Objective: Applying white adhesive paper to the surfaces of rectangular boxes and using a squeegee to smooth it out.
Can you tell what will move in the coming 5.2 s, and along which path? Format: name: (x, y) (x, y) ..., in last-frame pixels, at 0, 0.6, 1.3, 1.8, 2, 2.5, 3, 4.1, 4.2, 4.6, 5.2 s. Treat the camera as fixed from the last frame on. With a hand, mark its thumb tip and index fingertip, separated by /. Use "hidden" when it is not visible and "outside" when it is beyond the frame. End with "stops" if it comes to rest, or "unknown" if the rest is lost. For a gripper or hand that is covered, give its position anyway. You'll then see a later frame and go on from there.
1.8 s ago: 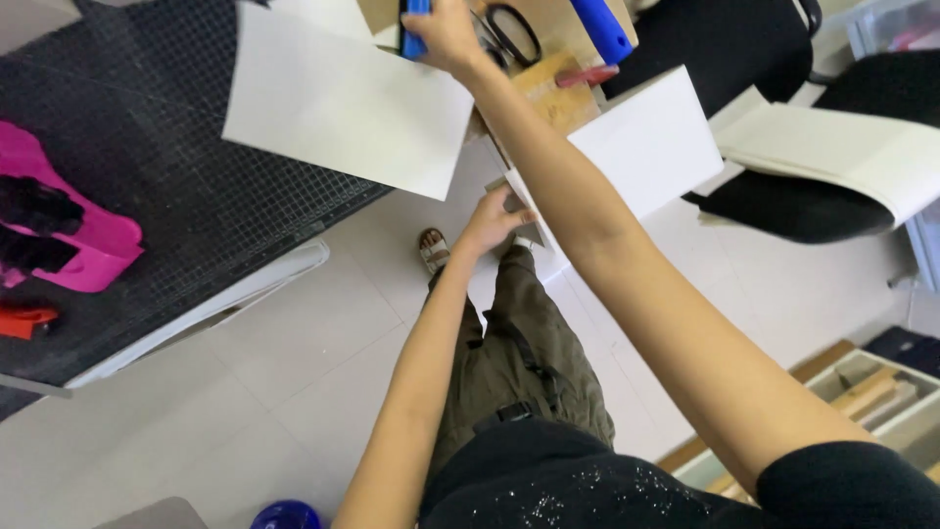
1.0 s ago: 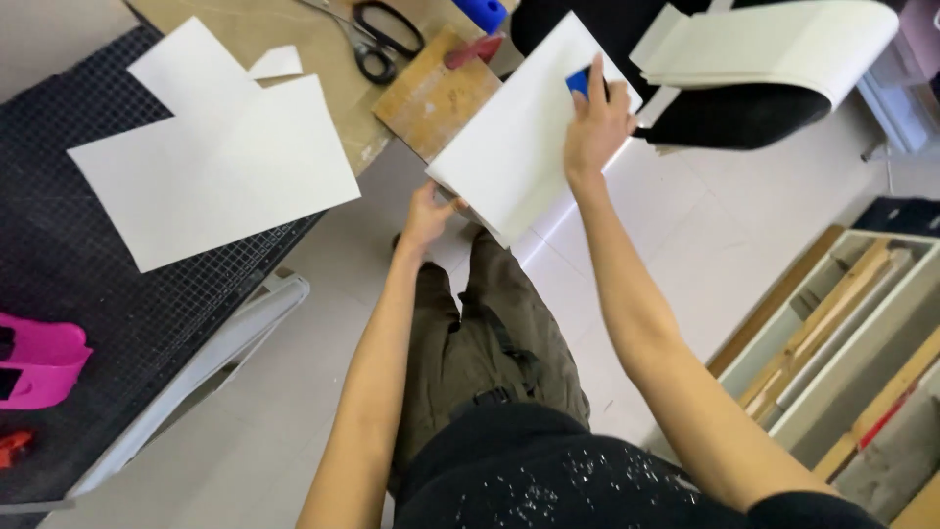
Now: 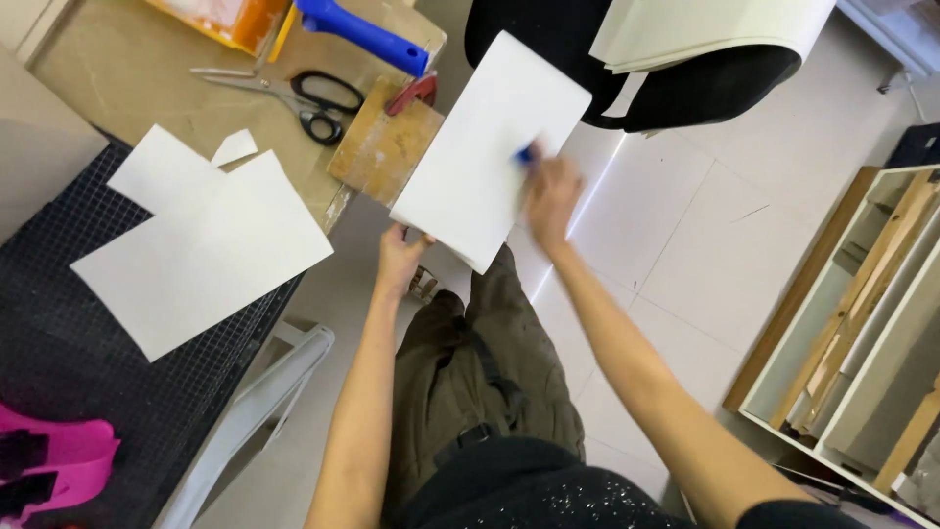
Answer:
blue squeegee: (529, 157) (572, 118) (411, 220) (395, 222) (456, 234) (395, 226) (444, 134) (423, 221) (438, 187) (459, 168) (477, 206)
right hand: (530, 168)/(531, 146) (552, 131)/(579, 105) (413, 235)/(397, 236) (404, 229)/(391, 231) (452, 233)/(436, 240) (410, 224)/(391, 232) (448, 124)/(425, 129) (430, 214)/(428, 191) (449, 203)/(438, 173) (470, 176)/(457, 163) (498, 202)/(524, 188)

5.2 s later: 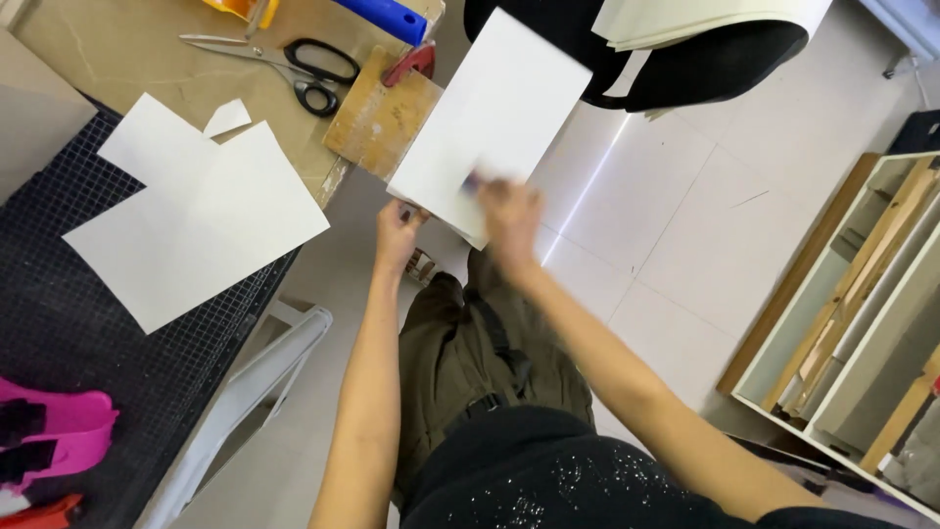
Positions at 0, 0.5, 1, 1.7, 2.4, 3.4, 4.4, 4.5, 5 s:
blue squeegee: (476, 184) (489, 207) (450, 207) (462, 228) (422, 184) (515, 185) (483, 117) (411, 201) (469, 182)
box covered in white paper: (489, 126) (487, 128) (494, 122) (486, 124) (487, 134) (477, 149) (445, 208) (448, 199) (448, 208)
left hand: (433, 207)/(424, 195) (433, 204)/(423, 189) (437, 203)/(427, 193) (436, 210)/(428, 199) (437, 214)/(420, 187) (421, 236)/(408, 211) (395, 280)/(389, 265) (395, 279)/(390, 264) (397, 273)/(390, 261)
right hand: (498, 180)/(524, 166) (498, 193)/(509, 169) (443, 220)/(431, 219) (457, 229)/(445, 231) (432, 177)/(418, 159) (509, 181)/(526, 161) (473, 143)/(467, 119) (432, 193)/(415, 180) (467, 193)/(460, 176)

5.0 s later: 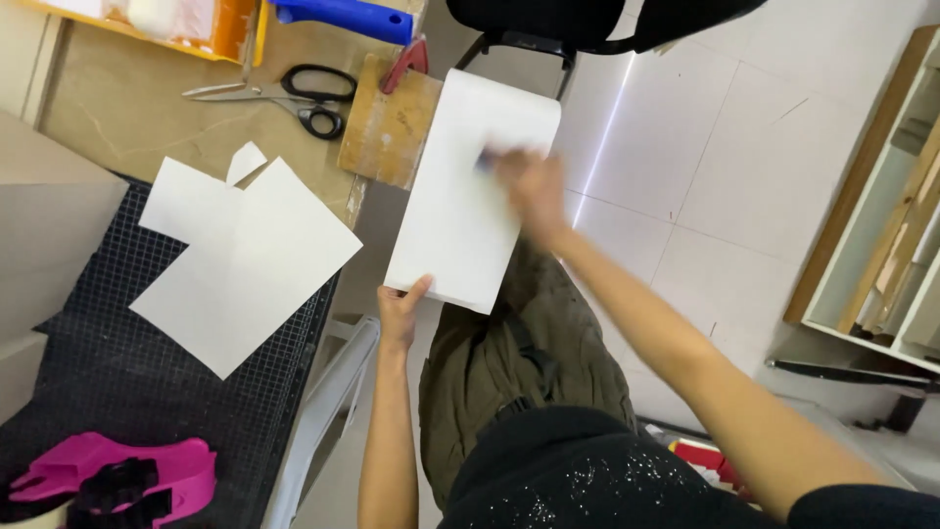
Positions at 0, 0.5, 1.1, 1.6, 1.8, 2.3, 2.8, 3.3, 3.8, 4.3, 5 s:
blue squeegee: (489, 159) (540, 117) (506, 174) (469, 75) (488, 106) (448, 101) (443, 125) (439, 146) (450, 116) (431, 220) (477, 215)
left hand: (436, 267)/(427, 256) (439, 267)/(428, 255) (443, 264)/(434, 252) (433, 263)/(420, 244) (431, 267)/(420, 249) (427, 275)/(426, 264) (433, 276)/(430, 275) (437, 282)/(433, 278) (425, 275)/(426, 279) (428, 268)/(421, 282) (429, 262)/(430, 269)
right hand: (489, 171)/(478, 155) (533, 143)/(536, 115) (517, 178)/(514, 157) (469, 66)/(448, 76) (485, 92)/(465, 96) (454, 88)/(425, 106) (438, 137)/(418, 139) (443, 153)/(422, 146) (470, 129)/(445, 104) (443, 218)/(417, 205) (488, 206)/(480, 191)

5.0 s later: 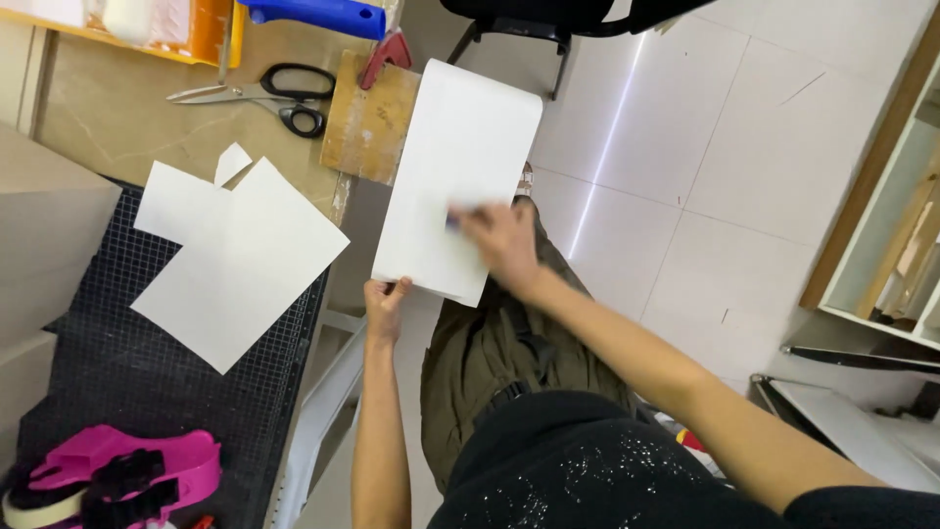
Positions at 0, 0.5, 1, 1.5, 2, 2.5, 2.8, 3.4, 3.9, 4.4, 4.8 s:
blue squeegee: (460, 219) (494, 204) (500, 98) (451, 83) (544, 198) (567, 134) (590, 96) outside outside outside (637, 16)
box covered in white paper: (458, 182) (457, 182) (456, 176) (456, 176) (458, 192) (482, 132) (472, 120) (488, 66) (500, 59) (495, 74) (481, 89)
left hand: (413, 267)/(416, 273) (412, 265)/(416, 260) (413, 269)/(414, 258) (410, 262)/(402, 246) (473, 233)/(434, 220) (451, 233)/(416, 225) (426, 245)/(414, 219) (437, 199)/(396, 191) (441, 199)/(405, 178) (455, 159)/(412, 142) (514, 69)/(463, 50)
right hand: (471, 210)/(462, 195) (490, 204)/(496, 187) (498, 80)/(480, 92) (455, 69)/(436, 85) (534, 155)/(531, 176) (560, 98)/(554, 128) (594, 29)/(584, 72) outside outside outside outside

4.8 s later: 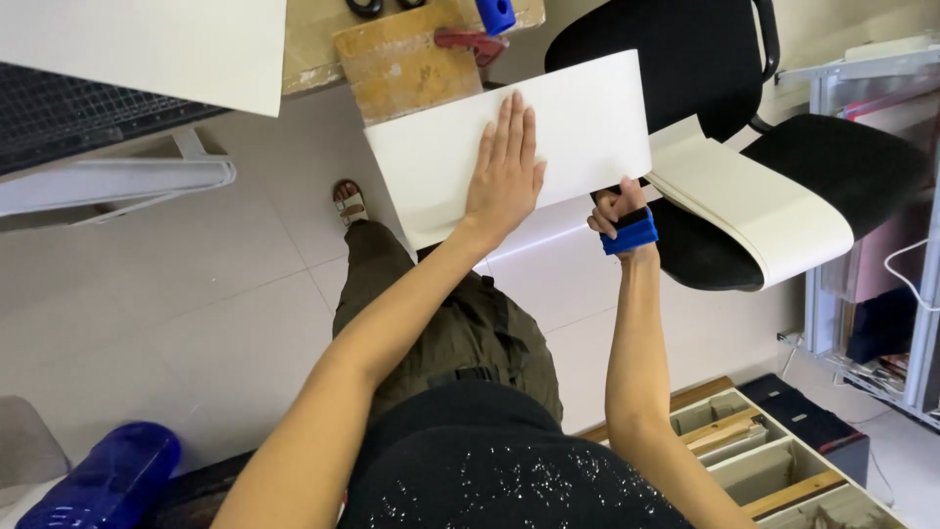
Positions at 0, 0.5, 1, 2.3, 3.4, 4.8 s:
blue squeegee: (629, 232) (554, 262) (573, 261) (454, 114) (454, 118) (438, 233)
box covered in white paper: (508, 147) (407, 182) (406, 186) (511, 164) (505, 170) (506, 172)
left hand: (541, 166)/(529, 113) (505, 174)/(491, 122) (534, 159)/(546, 126) (402, 161)/(387, 158) (425, 245)/(421, 267) (443, 234)/(384, 199)
right hand: (619, 181)/(605, 159) (520, 239)/(538, 229) (583, 230)/(552, 233) (444, 131)/(454, 82) (441, 130)/(454, 88) (446, 212)/(425, 209)

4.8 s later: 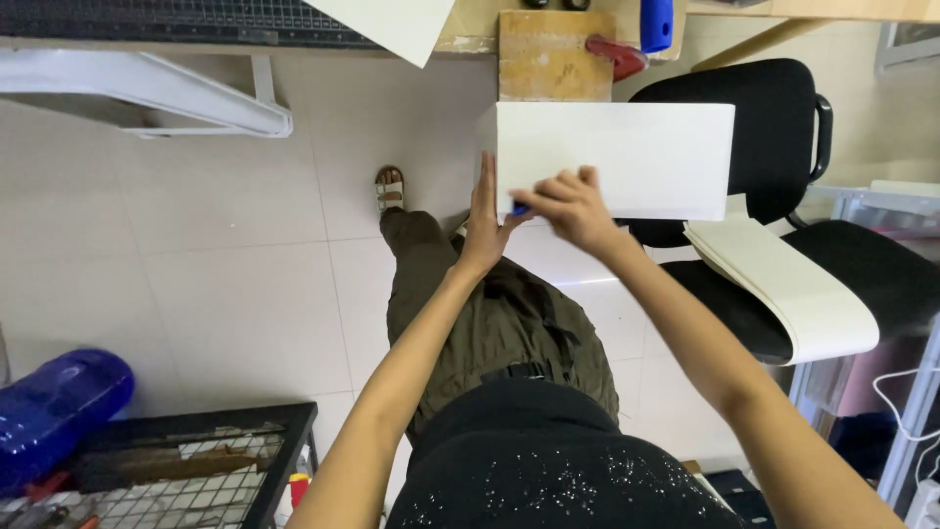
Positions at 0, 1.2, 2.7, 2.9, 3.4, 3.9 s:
blue squeegee: (524, 204) (504, 126) (564, 183) (496, 212) (492, 180) (491, 116)
left hand: (528, 207)/(488, 156) (520, 213)/(487, 154) (515, 213)/(488, 151) (512, 216)/(489, 155) (513, 218)/(493, 161) (521, 210)/(490, 159)
right hand: (537, 188)/(521, 177) (498, 148)/(522, 121) (557, 195)/(564, 181) (509, 210)/(506, 192) (493, 186)/(484, 172) (485, 124)/(488, 95)

